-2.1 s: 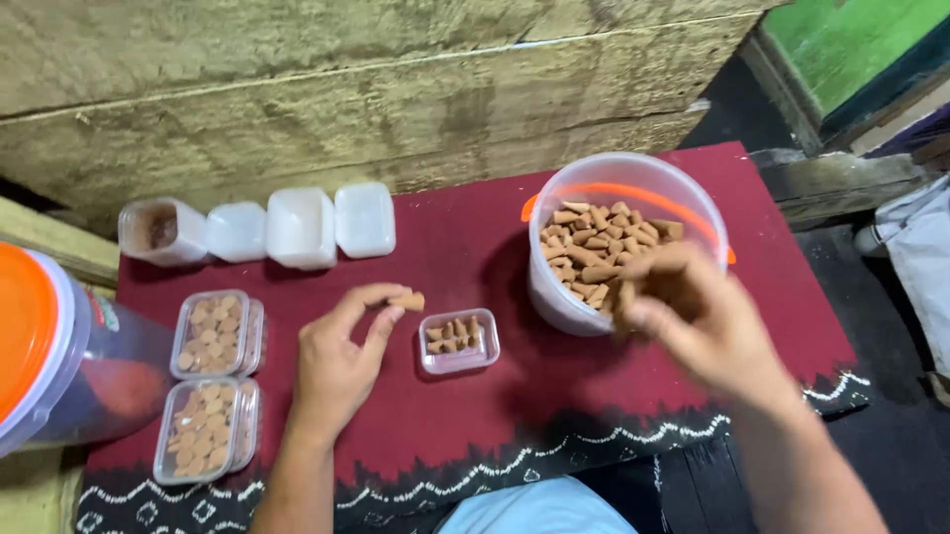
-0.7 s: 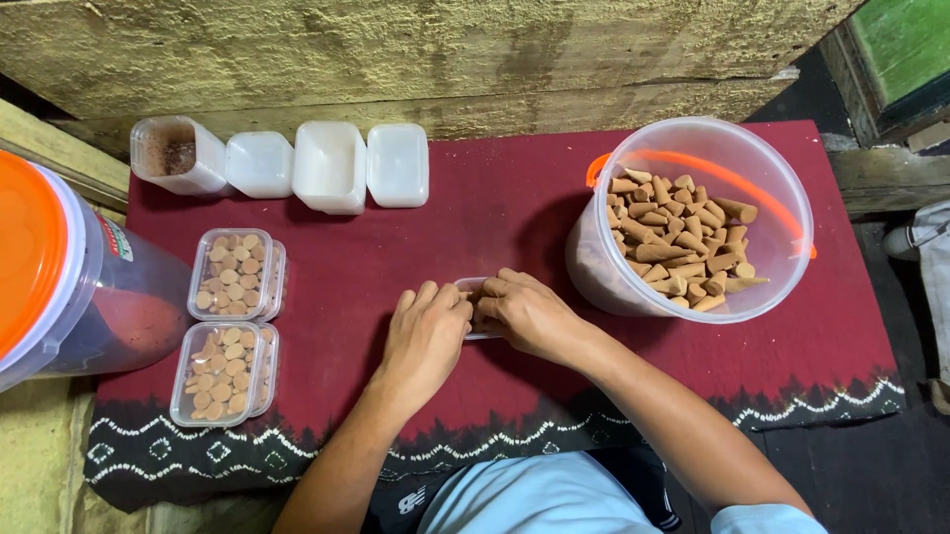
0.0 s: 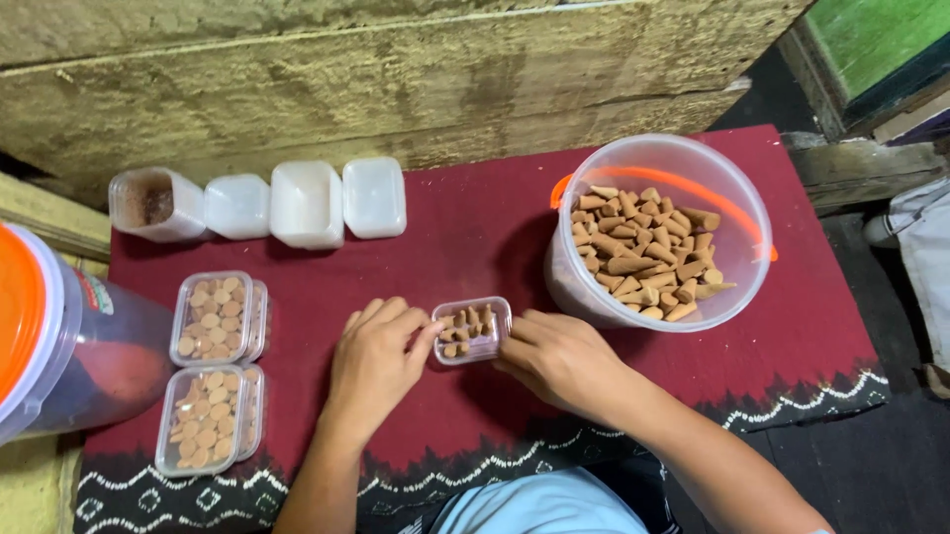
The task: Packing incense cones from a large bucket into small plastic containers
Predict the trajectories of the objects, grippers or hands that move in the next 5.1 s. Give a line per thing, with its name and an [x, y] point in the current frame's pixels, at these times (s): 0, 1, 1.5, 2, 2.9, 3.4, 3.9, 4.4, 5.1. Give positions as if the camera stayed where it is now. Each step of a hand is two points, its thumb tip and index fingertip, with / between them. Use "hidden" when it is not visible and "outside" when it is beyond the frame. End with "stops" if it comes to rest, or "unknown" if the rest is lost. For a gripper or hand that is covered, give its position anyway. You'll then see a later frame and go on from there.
brown incense cone: hidden hidden [609, 222] [618, 210] [575, 215] [467, 341] hidden hidden [471, 347]
brown incense cone: hidden hidden hidden hidden [689, 223] [503, 340] hidden hidden [485, 345]
left hand: [439, 329]/[425, 337] [632, 206]/[615, 212] [618, 230]/[629, 205] [626, 224]/[627, 197] [579, 221]/[583, 205] [464, 348]/[470, 339] [471, 351]/[471, 348] [470, 349]/[474, 336] [415, 306]/[421, 312]
right hand: [491, 364]/[516, 361] [725, 179]/[723, 142] [711, 200]/[706, 188] [643, 222]/[641, 215] [690, 234]/[687, 208] [511, 351]/[509, 344] [494, 349]/[494, 346] [494, 349]/[491, 350] [521, 347]/[549, 356]

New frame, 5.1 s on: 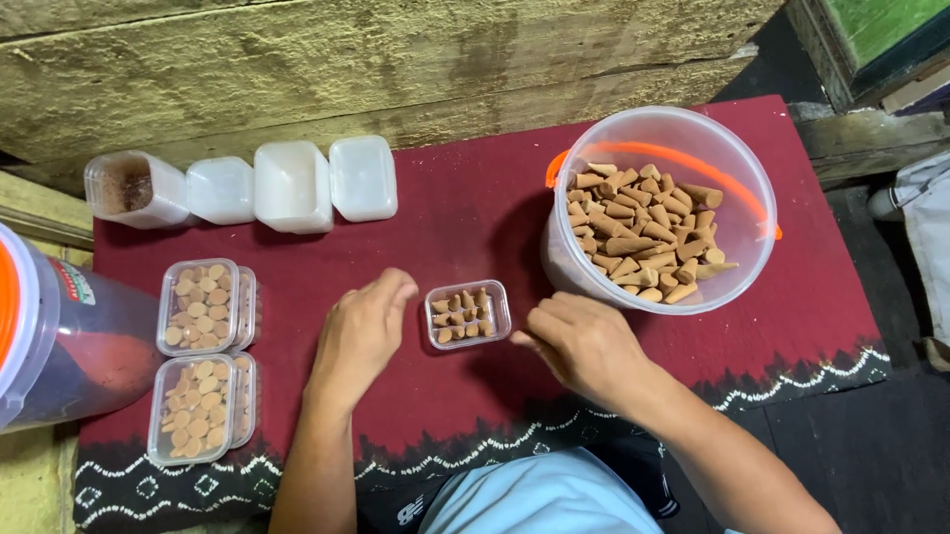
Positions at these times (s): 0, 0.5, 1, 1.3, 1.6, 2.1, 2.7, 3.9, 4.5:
left hand: [405, 293]/[413, 298] [457, 269]/[473, 263] [585, 218]/[595, 216] [579, 214]/[593, 215] [590, 164]/[599, 164] [616, 182]/[609, 183] [601, 189]/[583, 193] [594, 181]/[588, 187] [617, 173]/[605, 183]
right hand: [515, 334]/[544, 343] [764, 277]/[734, 266] [636, 197]/[635, 199] [636, 178]/[637, 176] [749, 184]/[748, 171] [726, 186]/[733, 177] [718, 191]/[733, 184] [707, 192]/[721, 182] [716, 190]/[728, 187]

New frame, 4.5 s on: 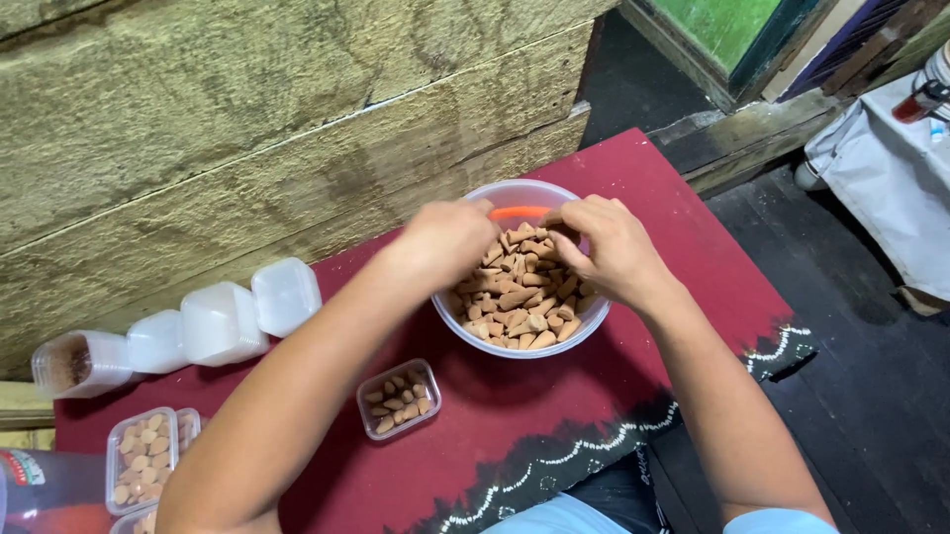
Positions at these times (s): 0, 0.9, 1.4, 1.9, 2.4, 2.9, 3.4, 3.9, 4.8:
brown incense cone: [552, 225] [419, 400] [423, 381] hidden hidden hidden hidden [421, 381] [421, 381]
brown incense cone: hidden [390, 376] [408, 372] stops
left hand: [481, 237]/[477, 247] [391, 387]/[392, 368] [406, 386]/[405, 372] [408, 382]/[406, 373] [403, 384]/[403, 377] [402, 383]/[402, 378] [389, 378]/[393, 370] [377, 330]/[380, 330] [488, 257]/[484, 269]
right hand: [546, 236]/[557, 230] [416, 407]/[414, 394] [422, 391]/[418, 376] [421, 392]/[415, 383] [424, 394]/[422, 381] [426, 393]/[425, 383] [415, 398]/[422, 387] [575, 264]/[577, 272] [568, 226]/[541, 213]

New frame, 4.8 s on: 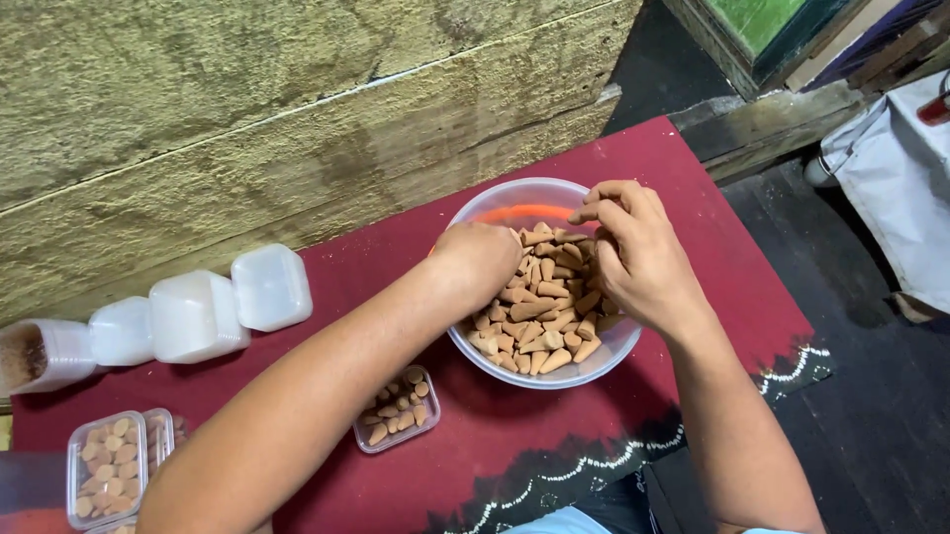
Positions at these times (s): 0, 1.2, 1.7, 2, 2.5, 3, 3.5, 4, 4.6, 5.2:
brown incense cone: hidden [423, 304] [371, 397] [367, 428] [373, 436] [353, 431] [382, 427] [356, 420] [393, 426] hidden
brown incense cone: hidden hidden hidden [516, 278] [435, 426] [471, 430] hidden hidden hidden hidden
brown incense cone: hidden hidden hidden hidden hidden hidden hidden [517, 252] [425, 424] [414, 408]
left hand: [500, 255]/[494, 268] [422, 315]/[426, 300] [363, 406]/[381, 385] [366, 437]/[377, 421] [374, 446]/[373, 433] [346, 438]/[358, 415] [387, 439]/[388, 416] [350, 433]/[361, 399] [400, 434]/[400, 416] [415, 431]/[411, 433]
right hand: [606, 239]/[575, 221] [499, 292]/[490, 297] [493, 300]/[478, 287] [502, 298]/[495, 277] [437, 438]/[420, 413] [472, 436]/[464, 416] [512, 249]/[509, 234] [512, 261]/[513, 253] [437, 434]/[417, 415] [424, 412]/[408, 408]

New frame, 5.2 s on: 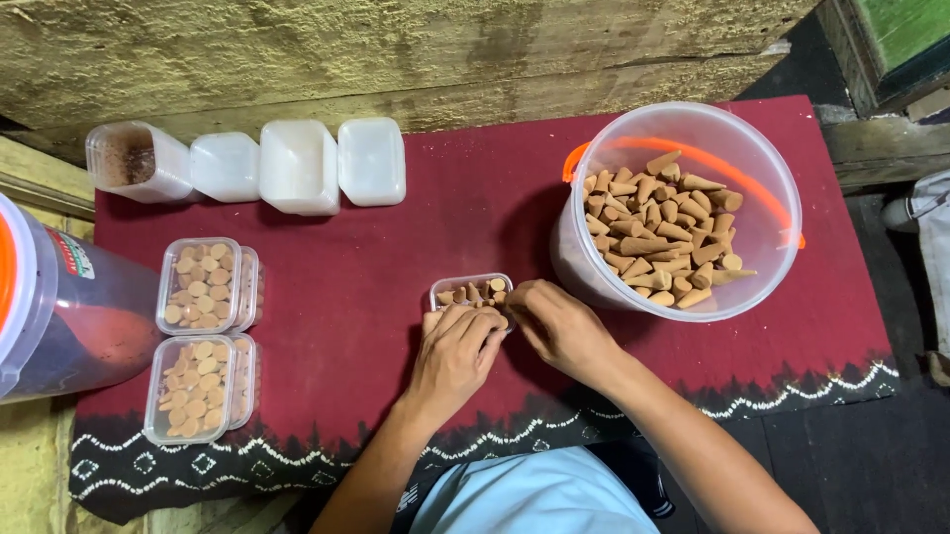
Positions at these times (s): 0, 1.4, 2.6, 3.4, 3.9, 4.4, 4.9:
brown incense cone: hidden hidden hidden hidden [669, 144] [654, 82] [650, 90]
left hand: [504, 330]/[500, 330] [496, 343]/[500, 326] [651, 182]/[642, 187] [623, 183]/[613, 194] [659, 153]/[665, 137] [656, 101]/[648, 87] [655, 103]/[648, 91]
right hand: [517, 314]/[505, 305] [528, 325]/[512, 312] [742, 117]/[720, 104] [724, 145]/[721, 111] [737, 140]/[743, 96] [645, 187]/[655, 199] [663, 210]/[654, 189]

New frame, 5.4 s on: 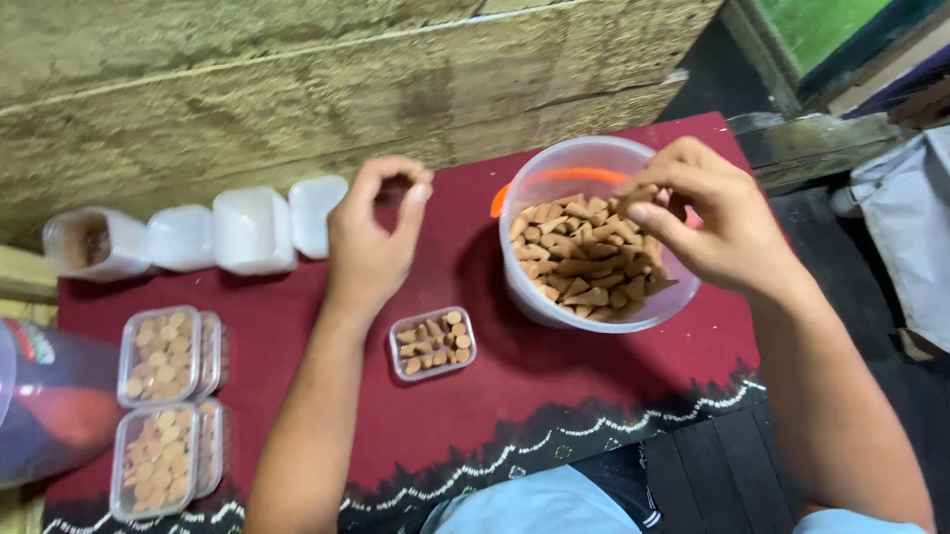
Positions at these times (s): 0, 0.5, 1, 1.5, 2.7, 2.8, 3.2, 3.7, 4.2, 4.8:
brown incense cone: [416, 178] [381, 348] [391, 346] hidden hidden hidden hidden hidden hidden hidden
brown incense cone: [635, 197] [433, 353] hidden hidden hidden hidden hidden hidden hidden hidden
left hand: [418, 185]/[420, 176] [375, 356]/[374, 323] [393, 356]/[395, 340] [401, 356]/[401, 349] [382, 333]/[370, 351] [396, 331]/[385, 347] [534, 266]/[531, 258] [568, 209]/[561, 218] [551, 229]/[553, 228] [550, 231]/[557, 227]
right hand: [629, 208]/[618, 194] [434, 362]/[431, 338] [430, 337]/[427, 333] [423, 344]/[425, 344] [496, 364]/[495, 363] [541, 367]/[547, 352] [661, 177]/[663, 134] [666, 186]/[663, 154] [662, 191]/[654, 154] [662, 195]/[655, 154]

